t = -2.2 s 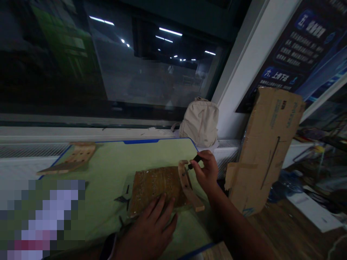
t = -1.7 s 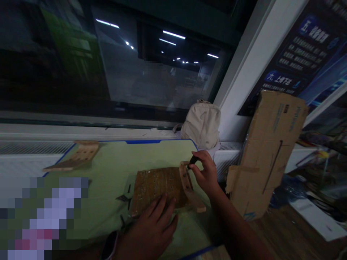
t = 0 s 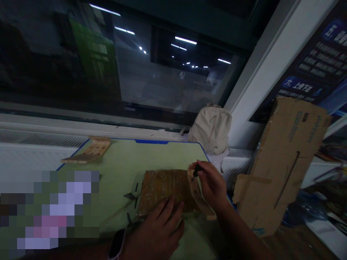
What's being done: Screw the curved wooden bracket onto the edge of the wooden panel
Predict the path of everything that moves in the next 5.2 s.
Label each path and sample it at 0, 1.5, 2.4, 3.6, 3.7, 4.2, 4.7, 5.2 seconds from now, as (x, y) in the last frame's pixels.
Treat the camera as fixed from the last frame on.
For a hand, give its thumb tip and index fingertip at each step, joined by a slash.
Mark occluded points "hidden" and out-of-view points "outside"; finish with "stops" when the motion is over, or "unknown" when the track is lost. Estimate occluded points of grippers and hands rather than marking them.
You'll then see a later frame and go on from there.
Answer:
small black-handled screwdriver: (197, 170) (198, 171) (203, 168) (205, 168) (202, 169) (203, 170) (201, 169) (203, 166)
left hand: (184, 240)/(182, 222) (182, 231)/(185, 219) (180, 239)/(180, 222) stops
right hand: (199, 172)/(197, 162) (202, 171)/(198, 160) (201, 169)/(203, 161) (206, 165)/(209, 162) (204, 168)/(205, 163) (203, 169)/(203, 162) (201, 171)/(203, 164) (202, 168)/(205, 159)

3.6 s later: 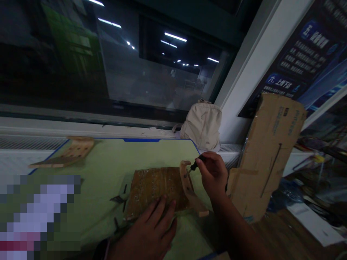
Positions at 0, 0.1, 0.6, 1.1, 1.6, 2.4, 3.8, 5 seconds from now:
left hand: (176, 239)/(174, 221) (176, 239)/(174, 221) (176, 241)/(175, 221) (176, 239)/(174, 221) (175, 238)/(174, 221) (176, 238)/(174, 219) (177, 240)/(174, 220) (174, 233)/(168, 226)
right hand: (197, 161)/(200, 157) (195, 164)/(196, 159) (194, 165)/(194, 158) (193, 167)/(194, 159) (194, 164)/(196, 155) (193, 163)/(191, 154) (200, 166)/(195, 148) (195, 168)/(191, 159)

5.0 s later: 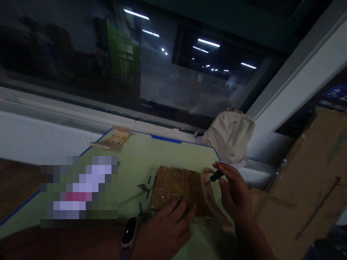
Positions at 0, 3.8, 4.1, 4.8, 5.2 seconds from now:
small black-handled screwdriver: (216, 176) (218, 178) (228, 175) (221, 172) (225, 176)
right hand: (221, 178)/(218, 168) (221, 179)/(218, 168) (224, 170)/(227, 167) (219, 174)/(221, 164) (219, 173)/(224, 165)

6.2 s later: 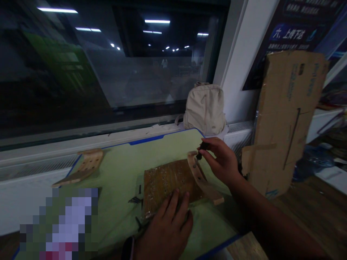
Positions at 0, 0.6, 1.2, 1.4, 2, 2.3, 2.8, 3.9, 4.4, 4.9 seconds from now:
small black-handled screwdriver: (202, 150) (201, 151) (204, 153) (205, 150) (199, 157) (205, 153) (205, 153) (200, 156) (201, 160) (201, 154)
left hand: (191, 227)/(189, 213) (191, 227)/(190, 214) (192, 226)/(190, 213) (192, 225)/(189, 213) (192, 221)/(190, 213) (194, 222)/(189, 213) (193, 221)/(189, 213) (193, 218)/(189, 213) (191, 217)/(188, 208) (192, 207)/(188, 194)
right hand: (200, 151)/(199, 142) (201, 152)/(198, 145) (202, 151)/(202, 146) (205, 149)/(204, 144) (204, 154)/(199, 150) (206, 150)/(208, 146) (203, 152)/(207, 146) (203, 157)/(201, 151) (206, 158)/(203, 156) (208, 152)/(205, 148)

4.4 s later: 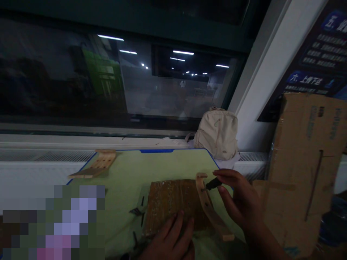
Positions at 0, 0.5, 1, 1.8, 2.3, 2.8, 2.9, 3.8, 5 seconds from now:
small black-handled screwdriver: (213, 184) (212, 178) (213, 176) (216, 177) (215, 175) stops
left hand: (191, 250)/(189, 238) (193, 237)/(191, 220) (194, 245)/(193, 232) (193, 259)/(190, 243) outside/(191, 244) outside/(191, 243) outside/(191, 243) outside/(191, 244) (194, 259)/(191, 245)
right hand: (218, 183)/(216, 180) (220, 177)/(217, 173) (216, 177)/(215, 169) (212, 176)/(216, 168) (212, 174)/(214, 165) (211, 176)/(212, 166) (214, 177)/(211, 167) (215, 176)/(211, 164) (216, 174)/(219, 167)

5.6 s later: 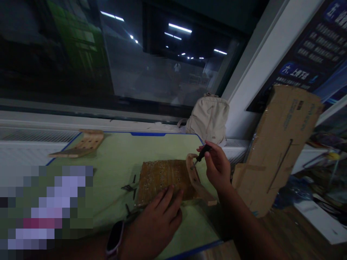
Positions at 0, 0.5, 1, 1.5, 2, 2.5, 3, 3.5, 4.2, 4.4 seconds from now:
left hand: (180, 223)/(179, 212) (179, 224)/(179, 212) (179, 223)/(180, 211) (179, 222)/(183, 205) (179, 221)/(181, 207) stops
right hand: (205, 153)/(205, 143) (203, 154)/(207, 147) (204, 156)/(204, 146) (203, 156)/(204, 146) (201, 155)/(209, 149) (203, 155)/(208, 151) (203, 157)/(206, 149) (204, 157)/(206, 149) (204, 155)/(208, 148) (203, 155)/(204, 147)

